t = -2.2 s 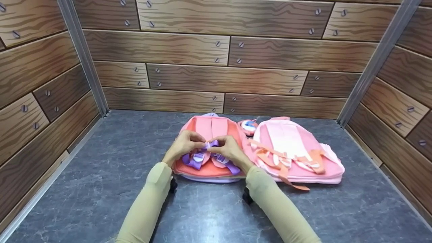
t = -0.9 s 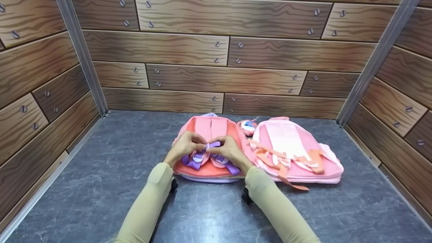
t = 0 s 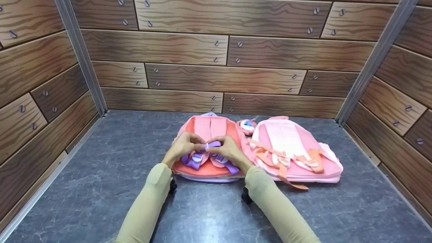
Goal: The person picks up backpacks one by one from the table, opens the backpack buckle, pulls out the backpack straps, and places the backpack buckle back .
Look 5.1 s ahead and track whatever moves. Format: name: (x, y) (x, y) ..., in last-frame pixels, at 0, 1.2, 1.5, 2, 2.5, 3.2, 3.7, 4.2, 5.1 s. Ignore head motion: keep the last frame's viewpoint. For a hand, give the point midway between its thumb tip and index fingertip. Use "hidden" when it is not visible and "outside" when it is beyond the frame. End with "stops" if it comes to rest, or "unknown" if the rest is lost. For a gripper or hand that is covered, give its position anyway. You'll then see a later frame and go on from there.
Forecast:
right hand: (213, 149) (214, 149) (215, 149) (215, 149) (215, 146) (224, 140) (234, 136) (240, 130) (214, 149)

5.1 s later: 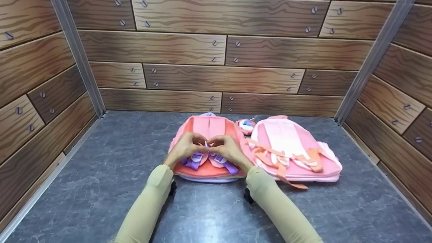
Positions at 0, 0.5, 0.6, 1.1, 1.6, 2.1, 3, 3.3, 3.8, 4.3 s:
right hand: (213, 149) (214, 148) (214, 146) (216, 144) (219, 142) (222, 142) (229, 143) (230, 142) (230, 148) (232, 148)

